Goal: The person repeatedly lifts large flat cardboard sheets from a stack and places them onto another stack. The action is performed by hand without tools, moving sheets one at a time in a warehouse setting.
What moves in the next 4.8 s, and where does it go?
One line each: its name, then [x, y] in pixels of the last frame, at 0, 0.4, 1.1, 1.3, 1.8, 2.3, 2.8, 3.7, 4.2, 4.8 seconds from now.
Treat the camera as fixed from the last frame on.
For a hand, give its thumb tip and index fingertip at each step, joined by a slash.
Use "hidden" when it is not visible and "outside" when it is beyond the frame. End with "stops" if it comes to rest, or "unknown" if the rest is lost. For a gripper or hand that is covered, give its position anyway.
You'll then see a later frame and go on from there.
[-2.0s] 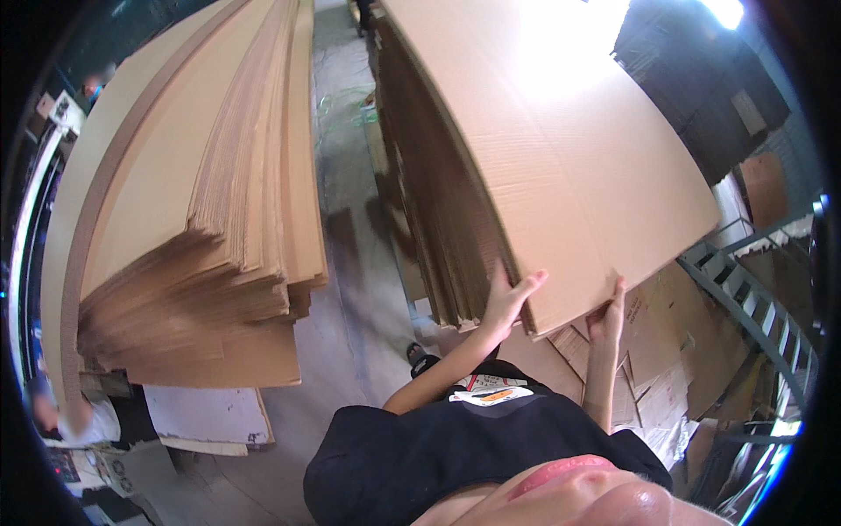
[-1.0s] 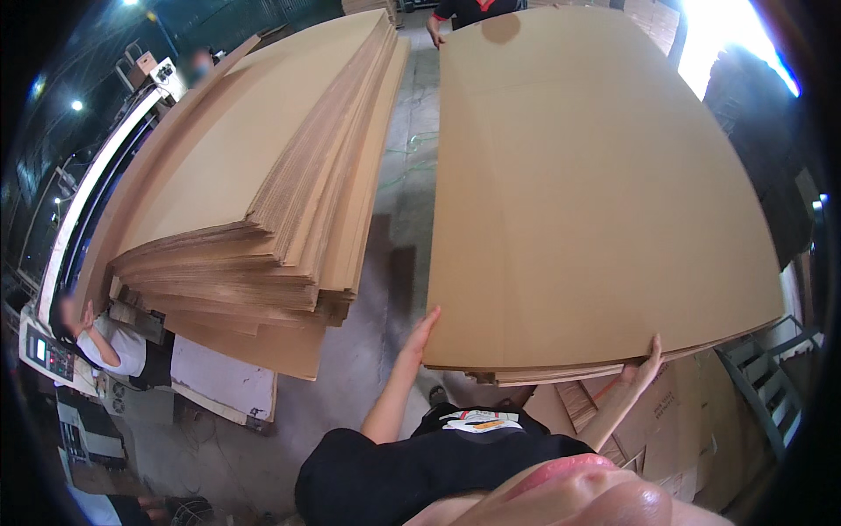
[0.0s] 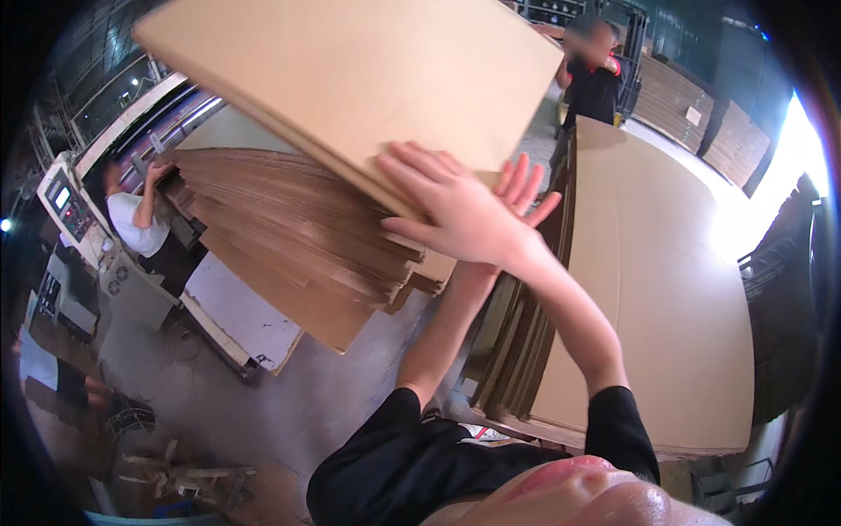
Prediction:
bundle of brown cardboard sheets: [361, 79] [378, 118] [378, 118] [378, 118] [378, 118] [378, 118] [378, 118] [378, 118] [378, 118] hidden
bundle of brown cardboard sheets: [650, 283] [650, 283] [654, 302] [650, 299] [645, 301] [659, 314] [658, 314] [705, 228] [610, 141] [420, 104]
left hand: [465, 190]/[506, 165] [473, 320]/[496, 320] [554, 368]/[538, 362] [549, 369]/[536, 364] [544, 375]/[541, 369] [582, 380]/[580, 374] [529, 362]/[530, 361] [523, 315]/[539, 322] [593, 236]/[618, 231] [417, 149]/[413, 161]
right hand: [396, 230]/[390, 165] [343, 215]/[346, 192] [582, 442]/[562, 448] [607, 444]/[581, 442] [622, 436]/[590, 440] [642, 440]/[631, 432] [647, 465]/[634, 449] [735, 355]/[758, 353] [723, 137]/[728, 84] [560, 405]/[592, 392]

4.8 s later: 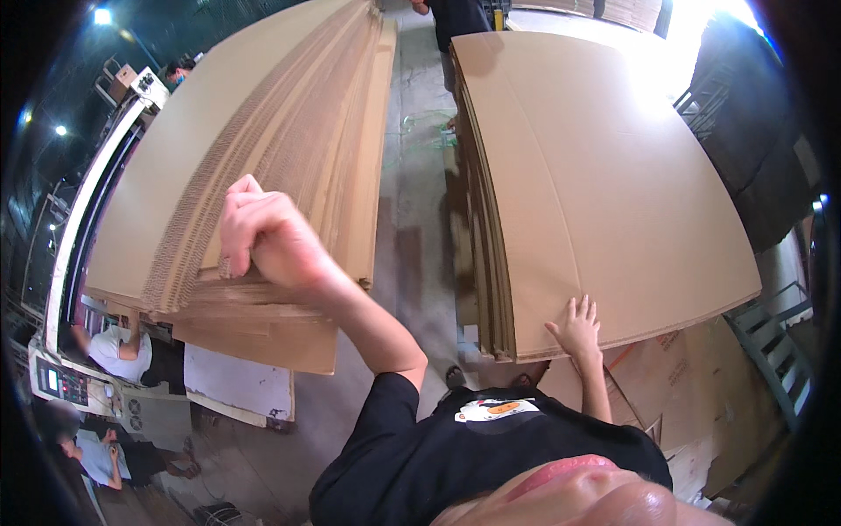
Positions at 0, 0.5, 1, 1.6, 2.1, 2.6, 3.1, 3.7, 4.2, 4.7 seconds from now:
bundle of brown cardboard sheets: [598, 191] [594, 184] [596, 181] [610, 193] [620, 196] [598, 193] [589, 236] [583, 200] [585, 194] [593, 192]
left hand: [229, 202]/[231, 218] [522, 313]/[505, 313] [533, 316]/[506, 311] [538, 319]/[520, 306] [564, 330]/[543, 312] [482, 300]/[473, 293] [495, 327]/[483, 315] [474, 322]/[468, 315] [448, 317]/[461, 312] [472, 321]/[472, 304]
right hand: [550, 325]/[577, 296] [580, 337]/[585, 335] [617, 347]/[600, 353] [625, 336]/[605, 337] [697, 342]/[688, 321] [680, 342]/[669, 320] [684, 324]/[673, 314] [682, 326]/[672, 317] [668, 336]/[657, 328] [679, 330]/[672, 322]

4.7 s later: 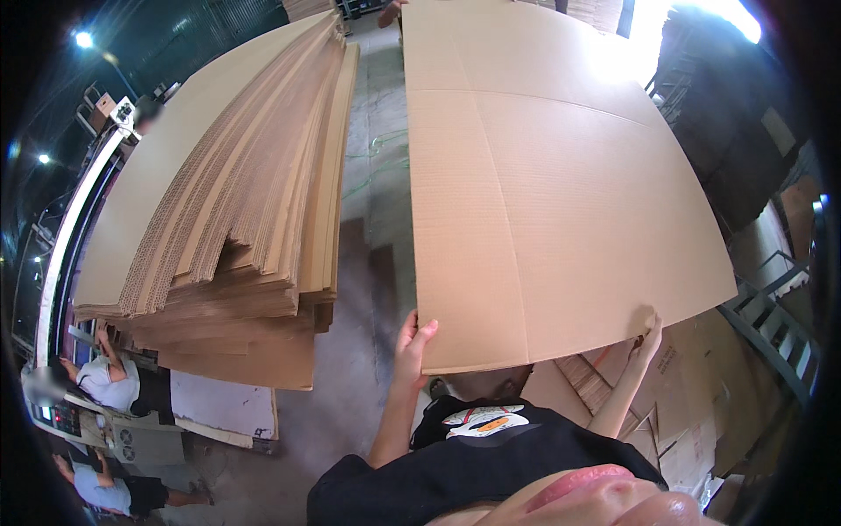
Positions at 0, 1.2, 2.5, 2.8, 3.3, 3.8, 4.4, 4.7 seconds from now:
bundle of brown cardboard sheets: [552, 191] [537, 191] [530, 203] [555, 175] [521, 195] [545, 158] [464, 79] [194, 117]
left hand: [433, 322]/[434, 307] [463, 333]/[463, 322] [463, 308]/[453, 280] [478, 324]/[471, 245] [421, 310]/[433, 312] [420, 308]/[435, 310] [458, 238]/[480, 230] [316, 194]/[317, 177]
right hand: [658, 316]/[650, 309] [670, 321]/[662, 314] [673, 313]/[654, 314] [707, 297]/[690, 291] [631, 315]/[616, 310] [668, 298]/[660, 286] outside [242, 290]/[181, 195]

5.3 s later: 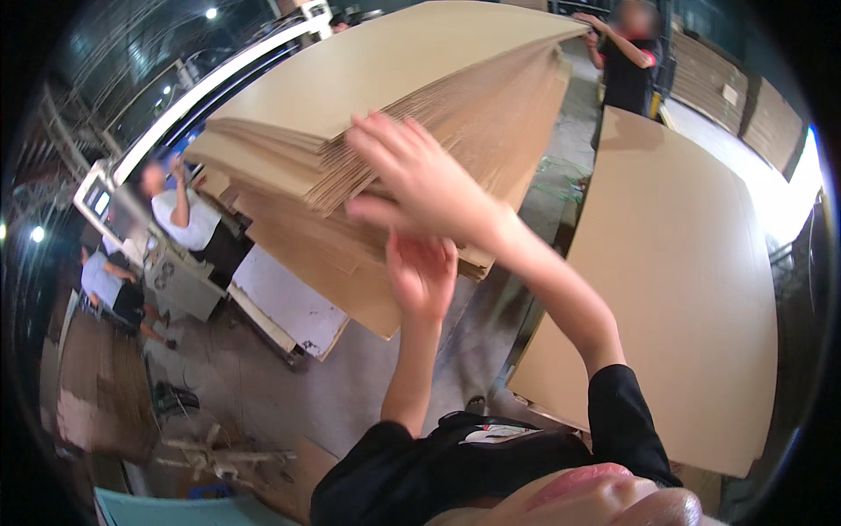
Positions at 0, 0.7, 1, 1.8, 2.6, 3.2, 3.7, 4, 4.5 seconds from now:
bundle of brown cardboard sheets: [381, 85] [390, 65] stops
large creased cardboard sheet: [664, 283] [673, 299] [685, 308] [688, 300] [695, 281] [684, 273] [683, 275] [690, 275] [690, 276]
left hand: [398, 236]/[416, 210] [547, 340]/[546, 341] [567, 375]/[566, 374] [574, 352]/[565, 336] [581, 344]/[571, 335] stops
right hand: [366, 218]/[363, 154] [612, 432]/[592, 433] [631, 449]/[616, 446] [637, 441]/[624, 437] [636, 432]/[631, 429] stops

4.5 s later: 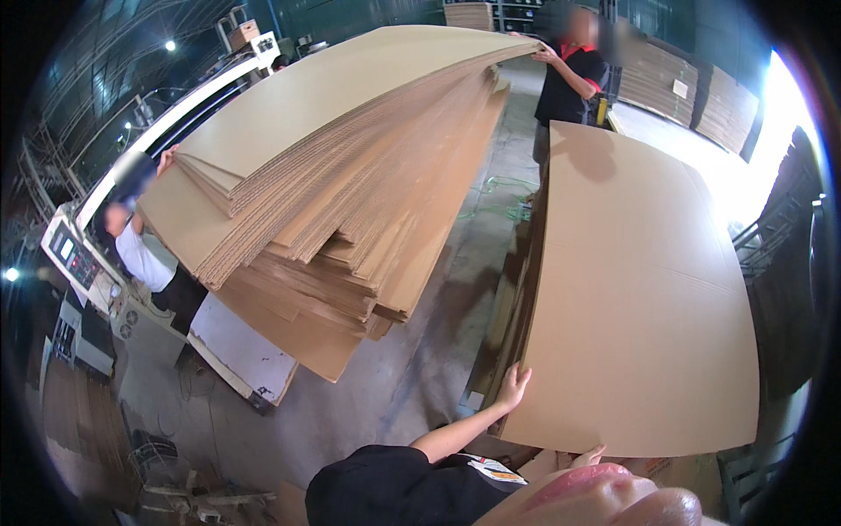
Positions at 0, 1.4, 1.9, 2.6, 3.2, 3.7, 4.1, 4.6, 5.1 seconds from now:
large creased cardboard sheet: [637, 289] [594, 293] stops
left hand: [530, 370]/[521, 361] [477, 406]/[477, 406] [362, 483]/[364, 484] [183, 342]/[165, 309] [223, 248]/[213, 225] [192, 249]/[208, 230] [181, 261]/[200, 234] stops
right hand: [603, 445]/[597, 444] [604, 440]/[595, 439] [608, 438]/[606, 437] [537, 332]/[565, 315] [261, 277]/[257, 242] [217, 289]/[226, 243] [217, 286]/[219, 252] [222, 278]/[219, 248] [224, 280]/[220, 250]

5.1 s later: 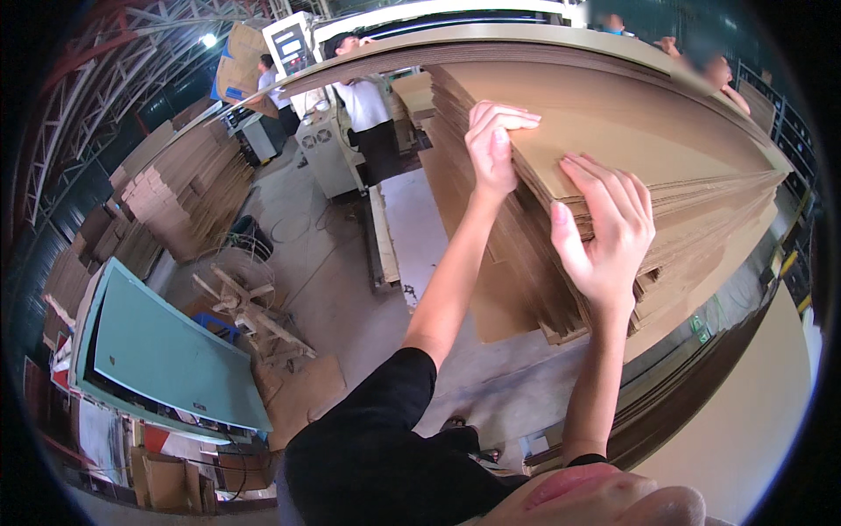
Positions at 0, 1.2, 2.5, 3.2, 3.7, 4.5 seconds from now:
bundle of brown cardboard sheets: [499, 39] [499, 39] [759, 157] [773, 175] [735, 165] [689, 186]
left hand: [504, 130]/[531, 127] [500, 132]/[527, 128] [497, 125]/[516, 125] [502, 125]/[490, 119] [606, 218]/[615, 118] [560, 144]/[569, 78]

